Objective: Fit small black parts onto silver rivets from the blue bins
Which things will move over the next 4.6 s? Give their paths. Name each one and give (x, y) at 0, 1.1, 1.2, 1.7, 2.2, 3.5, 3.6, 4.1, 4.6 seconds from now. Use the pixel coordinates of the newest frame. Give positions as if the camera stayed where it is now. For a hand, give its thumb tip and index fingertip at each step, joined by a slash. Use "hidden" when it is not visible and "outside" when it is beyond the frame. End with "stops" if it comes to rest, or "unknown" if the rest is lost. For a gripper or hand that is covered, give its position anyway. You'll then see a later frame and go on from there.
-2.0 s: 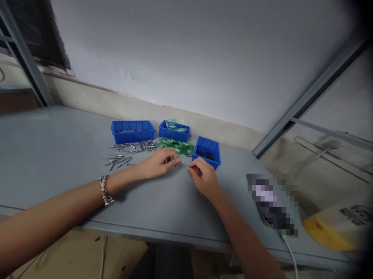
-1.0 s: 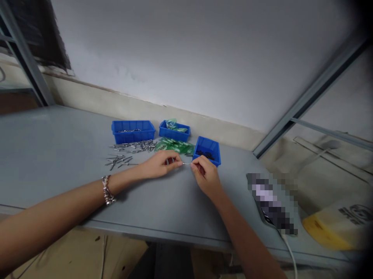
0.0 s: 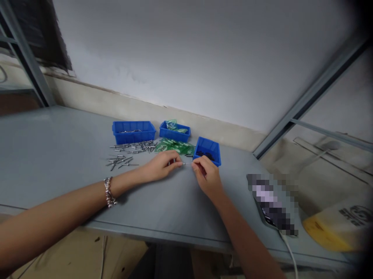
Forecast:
silver rivet: (184, 164) (142, 124) (139, 125) hidden hidden hidden hidden hidden hidden
left hand: (182, 162)/(178, 167) (142, 125)/(140, 124) (137, 124)/(135, 123) (148, 134)/(147, 129) (160, 153)/(161, 152) (164, 154)/(161, 152) (164, 155)/(162, 153) (165, 149)/(164, 151) (167, 141)/(165, 144)
right hand: (194, 164)/(192, 169) (246, 166)/(255, 164) (247, 168)/(256, 168) (231, 161)/(237, 158) (226, 160)/(225, 157) (213, 159)/(208, 157) stops

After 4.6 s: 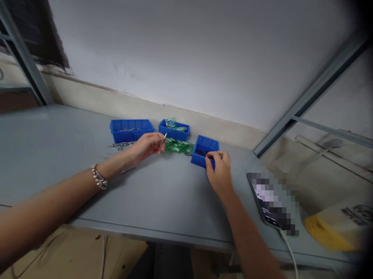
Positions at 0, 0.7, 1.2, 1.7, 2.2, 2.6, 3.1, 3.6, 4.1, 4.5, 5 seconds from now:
silver rivet: (164, 137) (171, 144) (181, 160) (182, 165) (182, 162) stops
left hand: (165, 139)/(163, 142) (172, 147)/(168, 149) (179, 160)/(177, 161) (181, 166)/(179, 167) (180, 156)/(174, 164) (181, 157)/(175, 162) (181, 157)/(175, 166) (180, 156)/(177, 162) (181, 158)/(177, 164) stops
right hand: (209, 158)/(206, 156) (208, 158)/(205, 156) (192, 163)/(189, 164) (187, 166)/(185, 171) (191, 165)/(187, 167) (189, 165)/(187, 165) (190, 165)/(189, 167) stops

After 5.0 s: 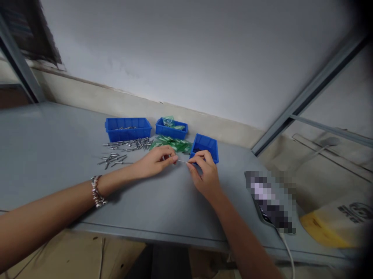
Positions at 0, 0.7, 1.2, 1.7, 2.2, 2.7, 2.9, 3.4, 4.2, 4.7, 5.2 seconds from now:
right hand: (190, 163)/(187, 164) (221, 153)/(226, 150) (231, 160)/(238, 158) (216, 156)/(215, 154) (194, 162)/(190, 166) (192, 163)/(190, 169) (191, 164)/(189, 168) (190, 165)/(188, 167) (189, 165)/(188, 168) (188, 166)/(186, 169) (186, 167)/(186, 170)

